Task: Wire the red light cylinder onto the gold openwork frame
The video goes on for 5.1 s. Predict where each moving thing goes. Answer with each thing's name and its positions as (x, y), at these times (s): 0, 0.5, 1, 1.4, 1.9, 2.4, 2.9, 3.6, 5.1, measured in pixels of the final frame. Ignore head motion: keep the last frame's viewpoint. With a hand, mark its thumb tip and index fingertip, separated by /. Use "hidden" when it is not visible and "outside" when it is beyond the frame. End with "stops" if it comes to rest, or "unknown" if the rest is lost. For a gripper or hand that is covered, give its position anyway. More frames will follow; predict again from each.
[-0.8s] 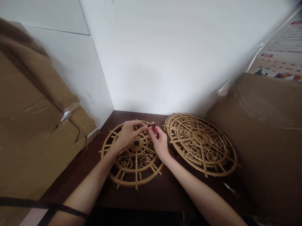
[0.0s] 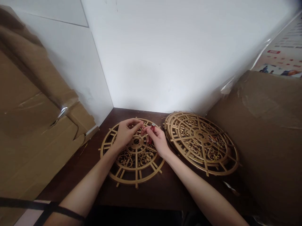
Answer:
red cylinder: (151, 134) (152, 135) (151, 136) (150, 133) (150, 135) (152, 134) (151, 130) (140, 135) (137, 129)
left hand: (144, 124)/(144, 125) (140, 140)/(140, 142) (133, 135)/(134, 136) (133, 134)/(133, 135) (131, 129)/(138, 127) (145, 122)/(146, 121) (153, 131)/(152, 128) (144, 124)/(145, 125) (147, 131)/(143, 127)
right hand: (148, 128)/(144, 131) (147, 129)/(145, 130) (145, 131)/(143, 132) (143, 133)/(140, 133) (145, 130)/(142, 133) (148, 128)/(144, 132) (147, 131)/(143, 131) (150, 129)/(150, 125) (148, 130)/(147, 130)

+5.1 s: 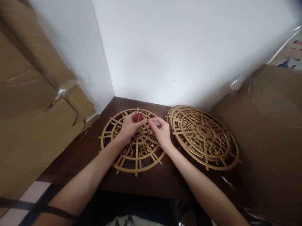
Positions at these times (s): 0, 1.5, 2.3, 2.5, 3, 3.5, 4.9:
red cylinder: (138, 119) hidden hidden hidden hidden hidden (134, 127)
left hand: (150, 121)/(145, 117) (150, 120)/(153, 116) (151, 120)/(153, 118) (151, 120)/(153, 117) (151, 120)/(152, 118) (150, 120)/(151, 119) (140, 112)/(138, 113)
right hand: (150, 121)/(149, 121) (151, 120)/(151, 120) (152, 120)/(152, 120) (153, 120)/(152, 120) (153, 120)/(153, 121) (153, 120)/(152, 121) (134, 143)/(132, 143)

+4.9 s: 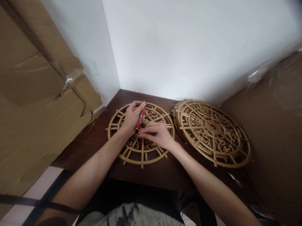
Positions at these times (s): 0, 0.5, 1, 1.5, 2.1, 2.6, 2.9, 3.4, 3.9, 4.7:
red cylinder: (140, 119) (142, 121) (142, 120) (143, 121) (145, 120) stops
right hand: (140, 135)/(138, 135) (140, 135)/(139, 137) (141, 132)/(142, 134) (141, 133)/(145, 129) (142, 133)/(142, 131) (141, 134)/(142, 133) stops

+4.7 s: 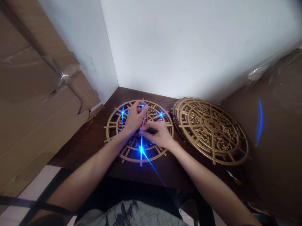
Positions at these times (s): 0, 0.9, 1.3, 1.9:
right hand: (141, 133)/(141, 133) (140, 132)/(142, 133) (140, 133)/(141, 131) (153, 116)/(151, 114)

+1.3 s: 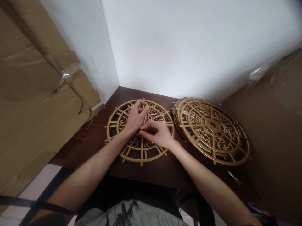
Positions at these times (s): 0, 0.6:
right hand: (141, 132)/(142, 131) (154, 116)/(152, 113)

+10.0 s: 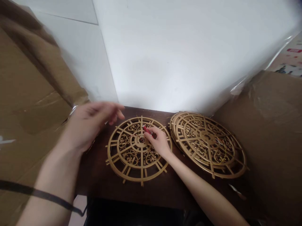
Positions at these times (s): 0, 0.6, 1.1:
red cylinder: (148, 131) (150, 129) (150, 137)
left hand: (119, 116)/(122, 114) (144, 134)/(144, 135) (146, 131)/(147, 134)

